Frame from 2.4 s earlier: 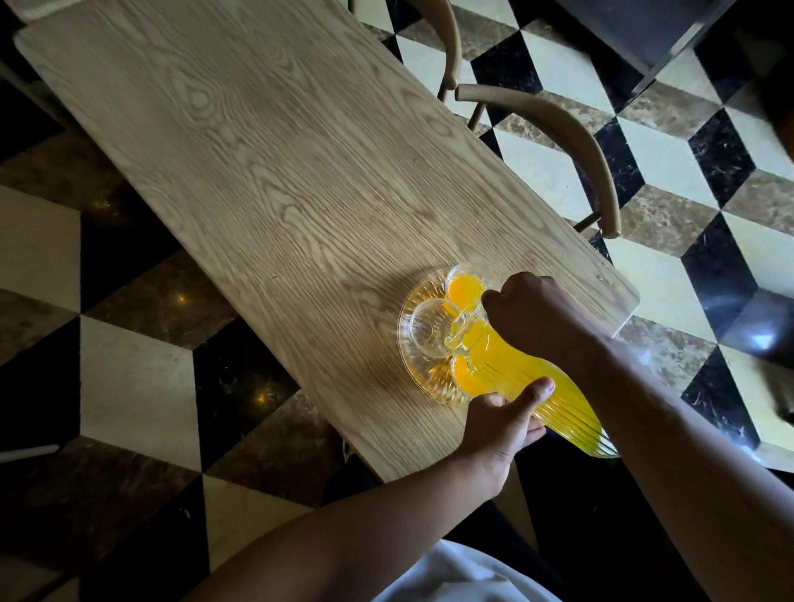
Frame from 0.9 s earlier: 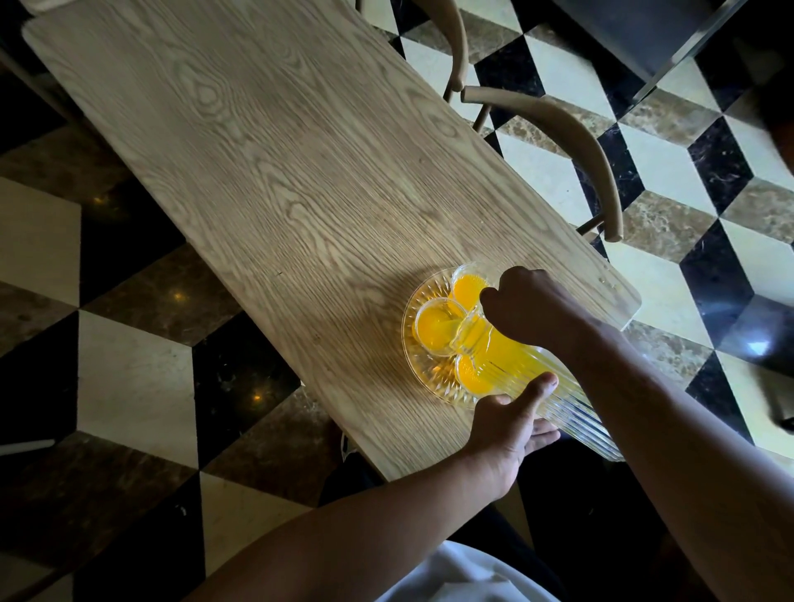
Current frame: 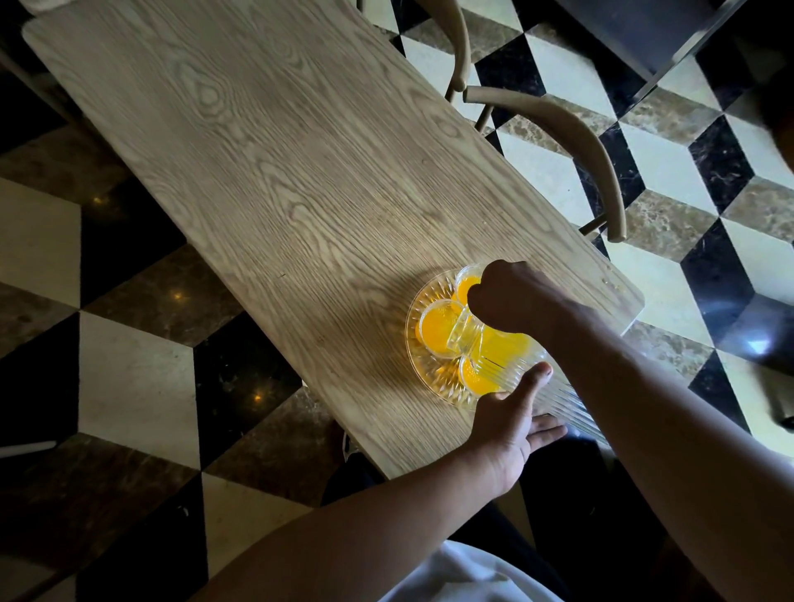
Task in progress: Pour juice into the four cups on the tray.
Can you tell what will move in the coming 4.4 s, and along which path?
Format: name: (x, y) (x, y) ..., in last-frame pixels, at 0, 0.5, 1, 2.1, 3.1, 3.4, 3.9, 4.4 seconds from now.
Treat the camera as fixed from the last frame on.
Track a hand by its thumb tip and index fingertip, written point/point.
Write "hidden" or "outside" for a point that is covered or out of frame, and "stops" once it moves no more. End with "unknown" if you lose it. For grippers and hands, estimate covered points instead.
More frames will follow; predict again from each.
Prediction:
ribbed clear pitcher: (524, 370) (520, 366) (513, 365) (533, 404) (440, 457) (372, 413) (357, 279) (397, 194)
right hand: (484, 294)/(495, 302) (483, 293)/(493, 300) (482, 292)/(487, 298) (555, 308)/(554, 344) (496, 449)/(459, 461) (400, 410)/(372, 429) (370, 219)/(345, 249) (374, 160)/(360, 165)

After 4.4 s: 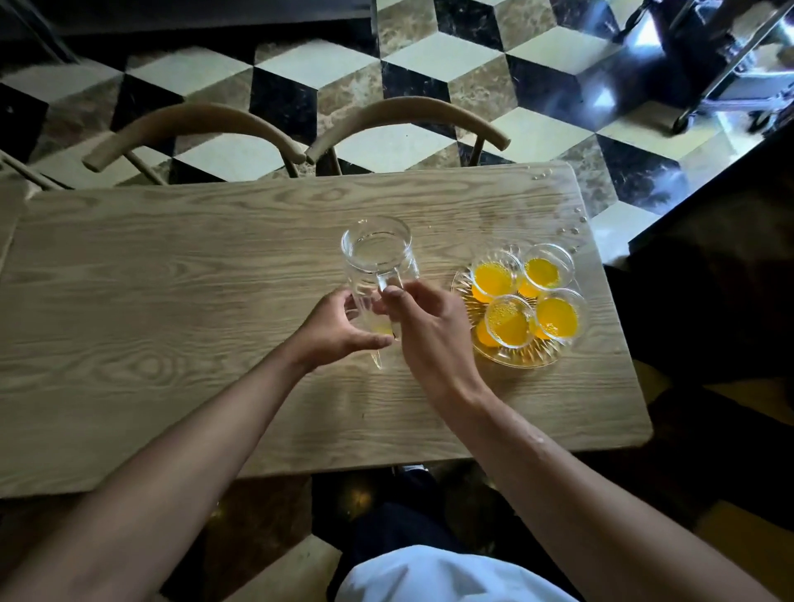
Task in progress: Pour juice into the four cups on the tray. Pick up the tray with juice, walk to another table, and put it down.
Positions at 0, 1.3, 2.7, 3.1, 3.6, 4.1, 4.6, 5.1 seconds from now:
left hand: (392, 342)/(377, 298) (383, 323)/(382, 277) (423, 403)/(403, 376) (454, 397)/(440, 374) (444, 338)/(432, 326) (449, 319)/(433, 308) (455, 317)/(446, 307) (446, 319)/(446, 309)
right hand: (387, 292)/(378, 304) (386, 312)/(379, 303) (603, 367)/(595, 338) (643, 345)/(641, 324) (593, 317)/(594, 308) (580, 302)/(585, 299) (570, 298)/(572, 306) (568, 300)/(569, 306)

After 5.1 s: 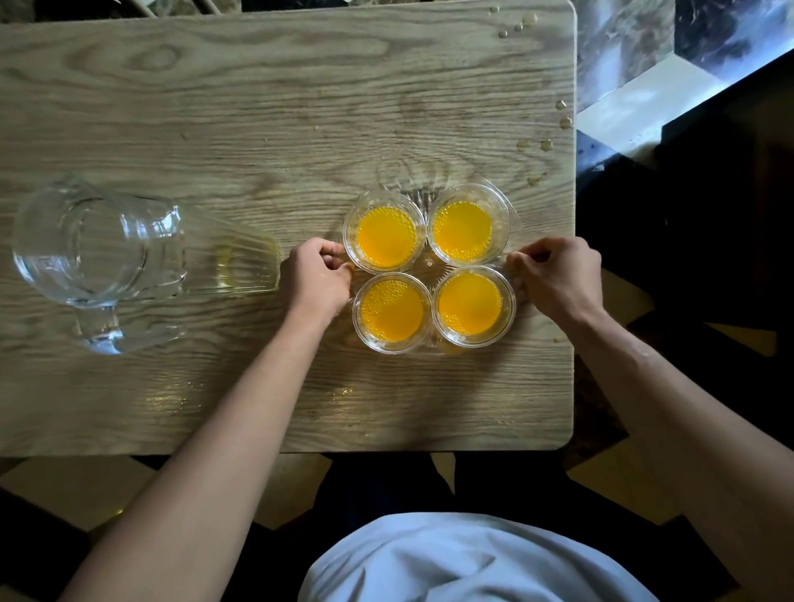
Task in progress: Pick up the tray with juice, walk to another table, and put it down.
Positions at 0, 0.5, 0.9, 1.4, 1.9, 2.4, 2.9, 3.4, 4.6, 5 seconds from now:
round clear tray with four cups: (429, 268) (430, 273) (430, 285) (427, 302) (408, 333) (393, 388) (330, 478) (209, 575) outside outside
left hand: (343, 269)/(343, 255) (336, 275)/(344, 258) (334, 283)/(342, 268) (332, 298)/(339, 285) (307, 323)/(316, 312) (288, 409)/(301, 391) (255, 525)/(251, 521) outside outside outside
right hand: (511, 253)/(514, 260) (515, 257)/(516, 266) (516, 270)/(517, 279) (517, 290)/(517, 301) (501, 319)/(501, 329) (479, 354)/(481, 366) (405, 414)/(407, 420) (247, 496)/(254, 496) outside outside

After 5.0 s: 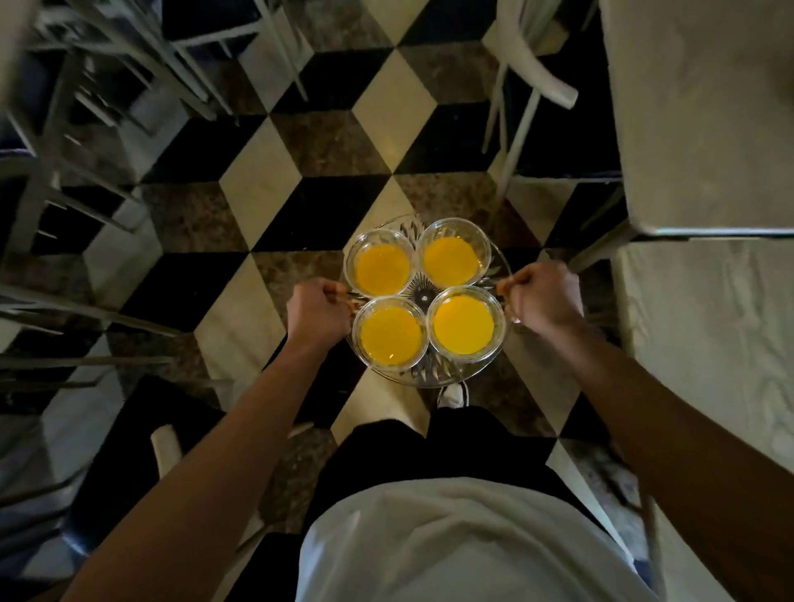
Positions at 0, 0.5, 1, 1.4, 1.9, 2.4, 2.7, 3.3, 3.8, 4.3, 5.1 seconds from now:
round clear tray with four cups: (426, 299) (421, 204) (391, 125) (377, 75) (387, 3) outside outside outside outside outside outside
left hand: (342, 305)/(349, 298) (349, 211)/(351, 206) (321, 128)/(329, 120) (311, 80)/(317, 75) (330, 16)/(331, 8) outside outside outside outside outside outside
right hand: (515, 283)/(506, 290) (494, 190)/(493, 197) (455, 109)/(454, 118) (440, 59)/(438, 66) outside outside outside outside outside outside outside

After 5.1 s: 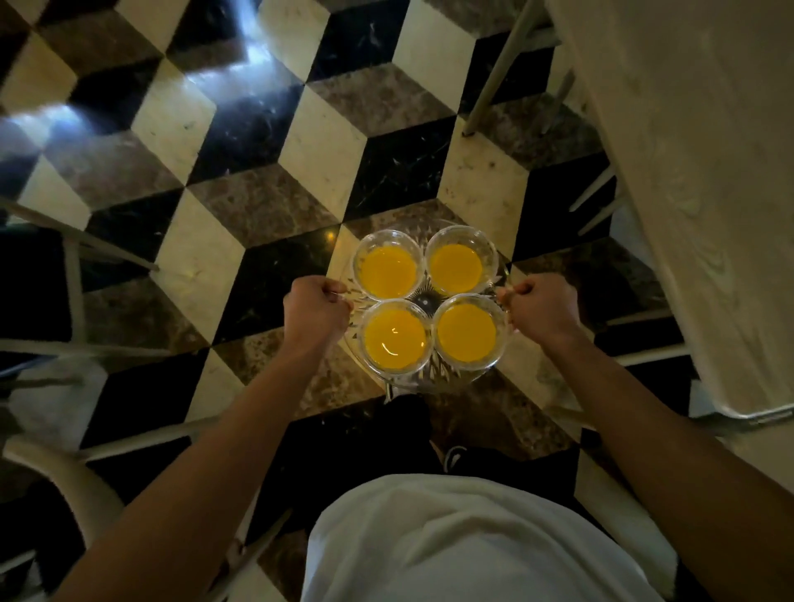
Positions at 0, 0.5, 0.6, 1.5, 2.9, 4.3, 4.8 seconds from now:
round clear tray with four cups: (426, 305) (415, 210) (421, 196) (572, 84) (734, 67) (742, 64) (741, 67)
left hand: (349, 301)/(344, 290) (325, 203)/(343, 195) (333, 187)/(347, 181) (507, 44)/(514, 45) (702, 6)/(716, 9) (717, 7)/(735, 11) (713, 14)/(724, 22)
right hand: (504, 290)/(503, 303) (492, 204)/(491, 212) (497, 192)/(497, 202) (649, 106)/(641, 112) (771, 122)/(763, 124) (769, 115)/(757, 118) (769, 116)/(763, 112)

